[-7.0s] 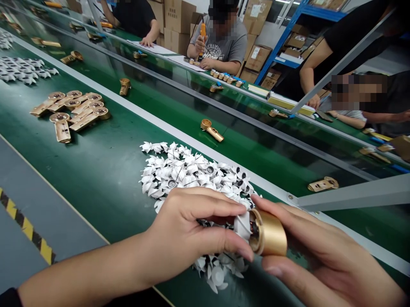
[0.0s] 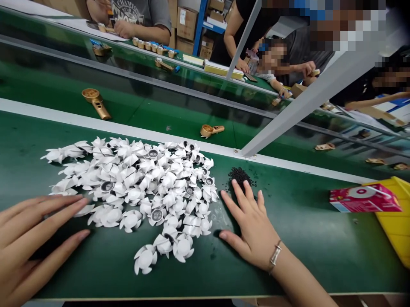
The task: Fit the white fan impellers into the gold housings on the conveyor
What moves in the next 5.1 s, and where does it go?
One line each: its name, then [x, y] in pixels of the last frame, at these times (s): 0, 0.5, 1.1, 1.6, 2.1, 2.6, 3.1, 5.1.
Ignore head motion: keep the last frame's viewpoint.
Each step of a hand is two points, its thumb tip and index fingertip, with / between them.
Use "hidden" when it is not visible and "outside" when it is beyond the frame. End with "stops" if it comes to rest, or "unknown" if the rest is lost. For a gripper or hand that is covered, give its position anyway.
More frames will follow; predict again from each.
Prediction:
gold fan housing: outside outside outside outside outside outside outside [204, 127]
white fan impeller: [82, 209] [88, 212] [99, 219] [82, 216] outside hidden hidden hidden
right hand: [221, 231]/[224, 193] [242, 209]/[237, 206] [152, 208]/[146, 218] [115, 206]/[98, 209] [39, 176]/[18, 174] outside outside [195, 110]/[200, 107]

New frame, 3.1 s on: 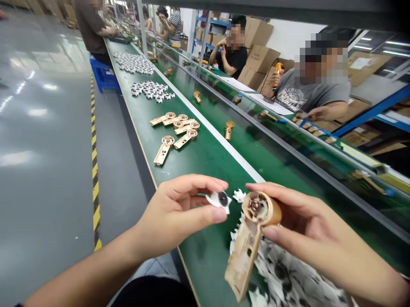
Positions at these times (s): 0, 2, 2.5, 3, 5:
gold fan housing: [252, 232] [389, 271] [366, 250] stops
white fan impeller: hidden [242, 248] [251, 254] [261, 262] outside
left hand: [226, 215]/[223, 194] [245, 257]/[244, 230] unknown
right hand: [258, 226]/[247, 190] outside outside outside outside

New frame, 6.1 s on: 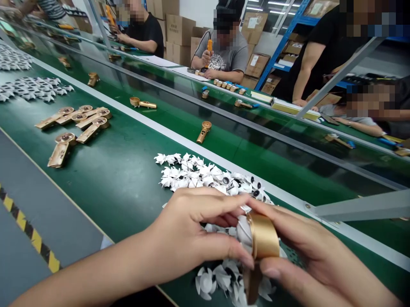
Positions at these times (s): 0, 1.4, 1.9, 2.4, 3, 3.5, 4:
gold fan housing: [261, 246] [196, 122] stops
gold fan housing: outside outside outside outside [298, 163] [285, 215] [279, 221]
white fan impeller: hidden hidden [249, 261] [241, 238] [223, 211] [248, 213] [248, 214]
right hand: [265, 255]/[254, 203] [303, 269]/[298, 278] [263, 259]/[262, 272] [269, 267]/[249, 248] [286, 162]/[292, 161] [289, 219]/[279, 235] [276, 223]/[266, 229]

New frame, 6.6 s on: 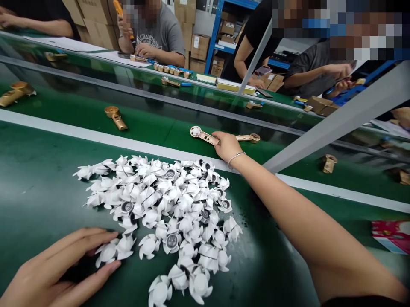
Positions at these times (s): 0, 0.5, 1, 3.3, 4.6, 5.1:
gold fan housing: [204, 135] [94, 124] stops
gold fan housing: [248, 137] [248, 137] [248, 137] [191, 207] [225, 142] [218, 141]
white fan impeller: hidden hidden [88, 213] [160, 210] hidden hidden
right hand: [210, 144]/[211, 137] [241, 171]/[239, 171] [237, 216]/[237, 223] [200, 211]/[182, 178] [209, 134]/[215, 129] [249, 206]/[245, 207]

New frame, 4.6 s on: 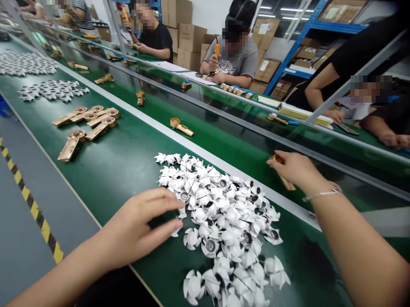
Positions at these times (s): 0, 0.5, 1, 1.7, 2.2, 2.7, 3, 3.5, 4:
gold fan housing: [324, 183] [324, 183] [324, 183] [324, 183] [324, 183] [324, 183] [255, 157] [252, 168] [245, 193]
white fan impeller: hidden [178, 215] [171, 222] [215, 238] [219, 240] [206, 218] [202, 202] [221, 185] [225, 192]
right hand: [266, 157]/[273, 153] [304, 255]/[295, 252] [293, 247]/[295, 258] [235, 230]/[233, 244] [234, 239]/[234, 249] [249, 203]/[237, 194] [259, 149]/[265, 151] unknown

